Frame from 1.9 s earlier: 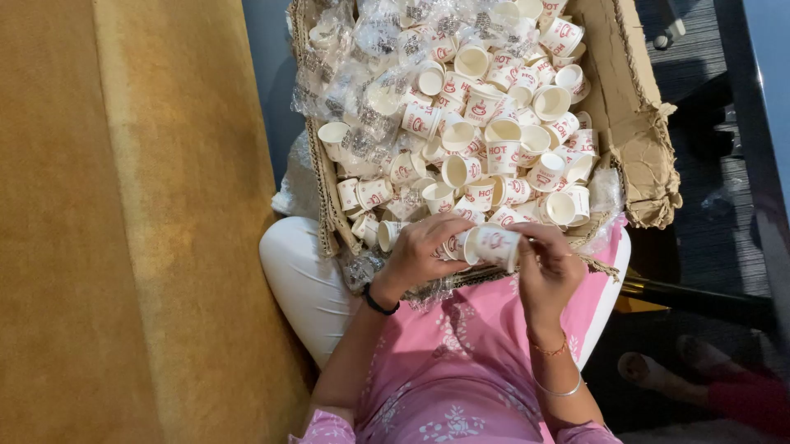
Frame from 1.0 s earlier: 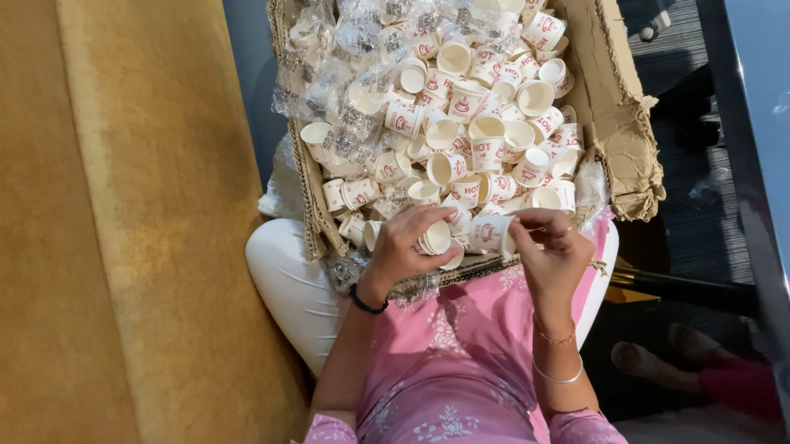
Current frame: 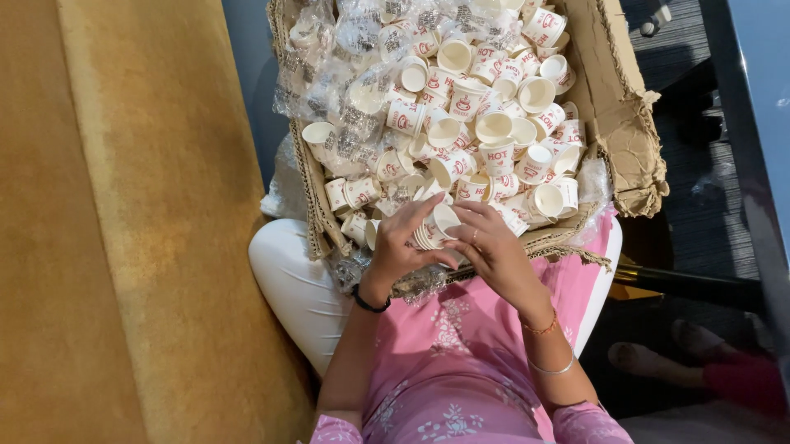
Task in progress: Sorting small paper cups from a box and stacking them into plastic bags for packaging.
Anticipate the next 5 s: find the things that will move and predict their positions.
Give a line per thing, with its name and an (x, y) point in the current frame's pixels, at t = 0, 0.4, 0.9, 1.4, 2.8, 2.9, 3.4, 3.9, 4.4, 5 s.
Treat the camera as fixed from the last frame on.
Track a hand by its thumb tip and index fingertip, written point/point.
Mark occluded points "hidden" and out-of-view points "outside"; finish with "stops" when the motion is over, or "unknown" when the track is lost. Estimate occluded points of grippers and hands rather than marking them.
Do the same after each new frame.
tall stack of paper cups: (427, 232) (371, 219) (422, 213) (437, 224) (443, 226) (442, 226) (449, 231) (434, 229) (429, 210) (447, 217)
few nested paper cups: hidden (411, 237) (496, 229) (486, 233) (501, 244) (495, 246) (474, 244) (449, 225) hidden hidden
left hand: (459, 265)/(441, 194) (380, 231)/(357, 200) (444, 230)/(424, 192) (452, 241)/(450, 207) (444, 235)/(439, 202) (444, 235)/(440, 201) (454, 235)/(448, 205) (452, 241)/(440, 200) (450, 223)/(420, 183) (456, 236)/(442, 192)
right hand: (454, 241)/(454, 225) (401, 254)/(408, 222) (505, 223)/(506, 207) (503, 228)/(498, 213) (523, 232)/(527, 226) (516, 233)/(520, 226) (493, 231)/(487, 215) (472, 233)/(462, 207) (459, 192)/(448, 170) (477, 216)/(486, 196)

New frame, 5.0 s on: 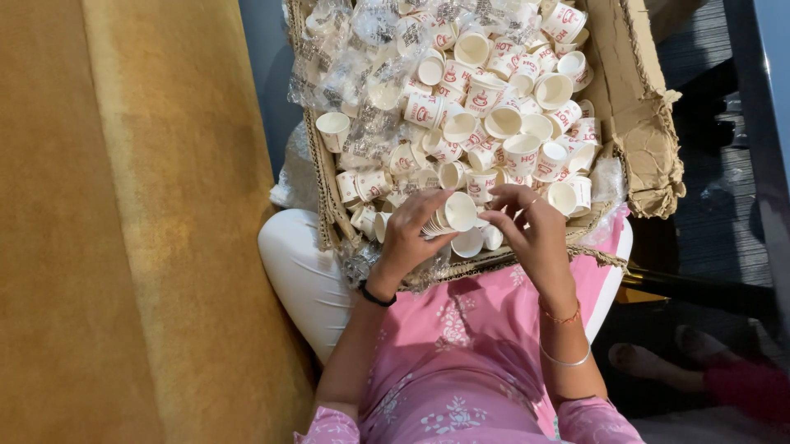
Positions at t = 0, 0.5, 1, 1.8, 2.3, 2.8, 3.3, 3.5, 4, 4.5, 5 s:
white paper cup with red print: hidden hidden hidden hidden (515, 218) (502, 214) (493, 232) (494, 237) hidden hidden hidden
white paper cup with red print: hidden hidden hidden hidden hidden hidden hidden hidden hidden (479, 226) (512, 231)
left hand: (461, 233)/(450, 188) (445, 228)/(452, 191) (442, 226)/(451, 186) (449, 220)/(428, 169) (450, 221)/(428, 175) (443, 225)/(447, 184) (443, 225)/(457, 191) (446, 229)/(460, 195) (449, 227)/(446, 187) (446, 223)/(424, 173) (437, 228)/(437, 184)
right hand: (484, 214)/(494, 193) (532, 205)/(534, 197) (522, 201)/(523, 194) (497, 206)/(500, 196) (503, 236)/(530, 202) (501, 237)/(516, 202) (490, 262)/(513, 217) (494, 266)/(510, 223) (497, 241)/(519, 217) (469, 243)/(492, 198) (530, 224)/(522, 209)

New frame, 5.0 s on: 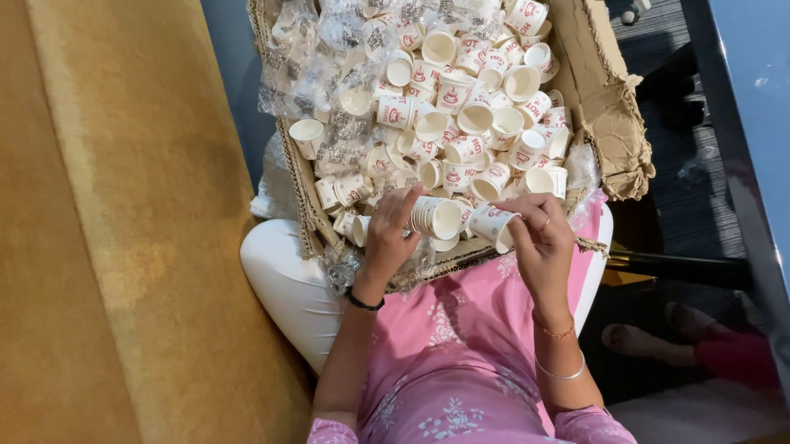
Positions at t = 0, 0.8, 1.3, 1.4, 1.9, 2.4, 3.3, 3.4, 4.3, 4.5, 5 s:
tall stack of paper cups: (434, 217) (436, 215) (439, 215) (438, 212) (437, 208) (447, 207) (442, 208) (450, 210) (484, 230) (495, 217) (515, 206)
white paper cup with red print: hidden hidden hidden hidden hidden (519, 200) (495, 213) (489, 216) hidden hidden hidden
left hand: (423, 227)/(418, 184) (427, 225)/(415, 183) (426, 222)/(413, 181) (427, 222)/(412, 181) (423, 221)/(416, 181) (431, 223)/(427, 182) (432, 224)/(426, 185) (432, 227)/(430, 185) (474, 252)/(489, 209) (429, 219)/(385, 156) (323, 176)/(310, 161)
right hand: (511, 218)/(501, 203) (525, 208)/(531, 193) (491, 213)/(501, 194) (527, 191)/(528, 178) (535, 195)/(536, 190) (522, 186)/(523, 183) (521, 207)/(523, 195) (514, 206)/(515, 196) (499, 220)/(474, 195) (534, 212)/(494, 186) (550, 214)/(520, 185)

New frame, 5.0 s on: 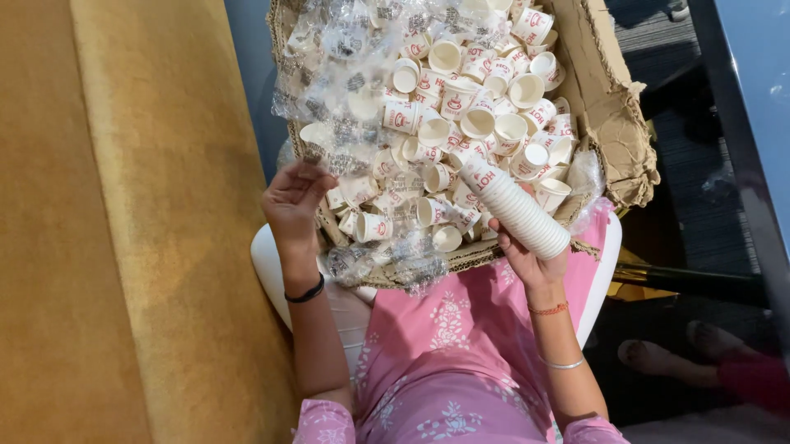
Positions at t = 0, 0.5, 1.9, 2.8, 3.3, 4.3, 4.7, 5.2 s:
tall stack of paper cups: (516, 207) (507, 257) (497, 258) (481, 236) (462, 238) (422, 226) (417, 213) (433, 243)
clear plastic sleeve bag: (346, 138) (404, 140) (443, 157) (437, 180) (432, 226) (422, 228) (417, 216) (429, 239)
left hand: (328, 177)/(316, 163) (441, 189)/(423, 192) (441, 219)/(441, 212) (477, 243)/(470, 240) (482, 288)/(478, 282) (457, 261)/(433, 232) (437, 250)/(443, 225) (465, 302)/(473, 290)
right hand: (551, 215)/(521, 186) (535, 244)/(511, 232) (502, 270)/(502, 231) (483, 256)/(493, 224) (479, 249)/(497, 228) (475, 254)/(479, 246) (459, 285)/(450, 270) (480, 308)/(469, 238)

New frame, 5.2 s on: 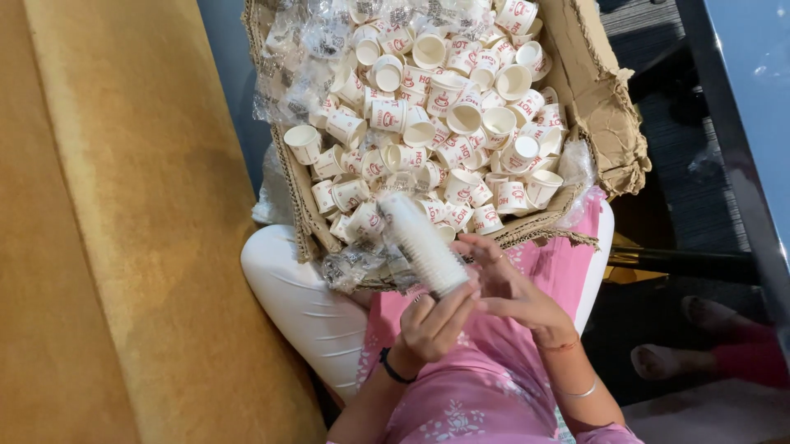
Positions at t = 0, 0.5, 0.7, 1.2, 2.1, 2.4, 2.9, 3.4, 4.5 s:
tall stack of paper cups: (426, 244) outside outside hidden hidden hidden hidden hidden hidden
clear plastic sleeve bag: (422, 241) outside outside hidden hidden hidden hidden hidden hidden
short stack of paper cups: hidden hidden hidden hidden hidden (436, 143) (524, 162) (457, 248) (448, 247)
left hand: (461, 302)/(469, 290) (436, 274)/(437, 264) (415, 263)/(420, 252) (360, 172)/(336, 148) (397, 125)/(392, 100) (425, 165)/(416, 137) (448, 252)/(444, 213) (459, 267)/(460, 236) (427, 259)/(429, 230)
right hand: (477, 308)/(462, 237) (754, 234)/outside outside outside (460, 102)/(452, 77) (500, 129)/(461, 99) (528, 161)/(525, 141) (463, 243)/(470, 233) (473, 242)/(471, 229)

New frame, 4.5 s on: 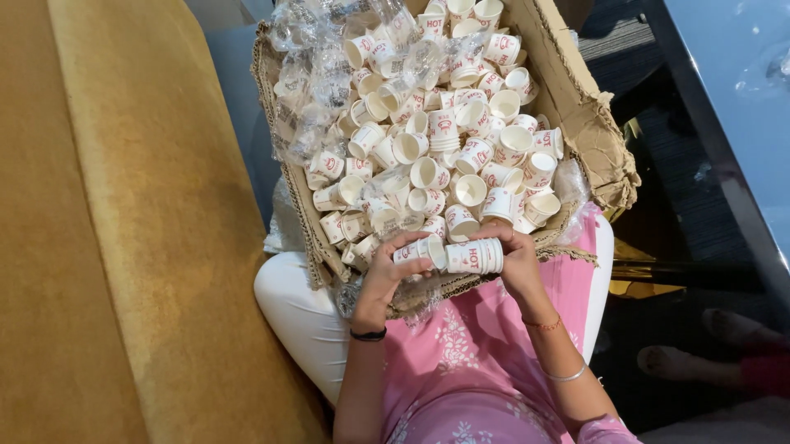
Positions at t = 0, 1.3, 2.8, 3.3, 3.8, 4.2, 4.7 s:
short stack of paper cups: (451, 255) (451, 272) (425, 269) (410, 260) (402, 253) (419, 225) (459, 220)
few nested paper cups: (499, 206) (499, 206) (499, 206) (499, 206) (513, 204) (523, 202) (528, 225)
left hand: (430, 268)/(431, 240) (443, 290)/(454, 244) (414, 285)/(430, 249) (399, 276)/(421, 234) (393, 265)/(399, 226) (436, 241)/(425, 194) (469, 242)/(473, 197)
right hand: (475, 250)/(472, 237) (471, 264)/(472, 256) (486, 257)/(477, 244) (461, 229)/(455, 206) (530, 205)/(518, 182) (544, 201)/(541, 190) (544, 217)/(548, 208)

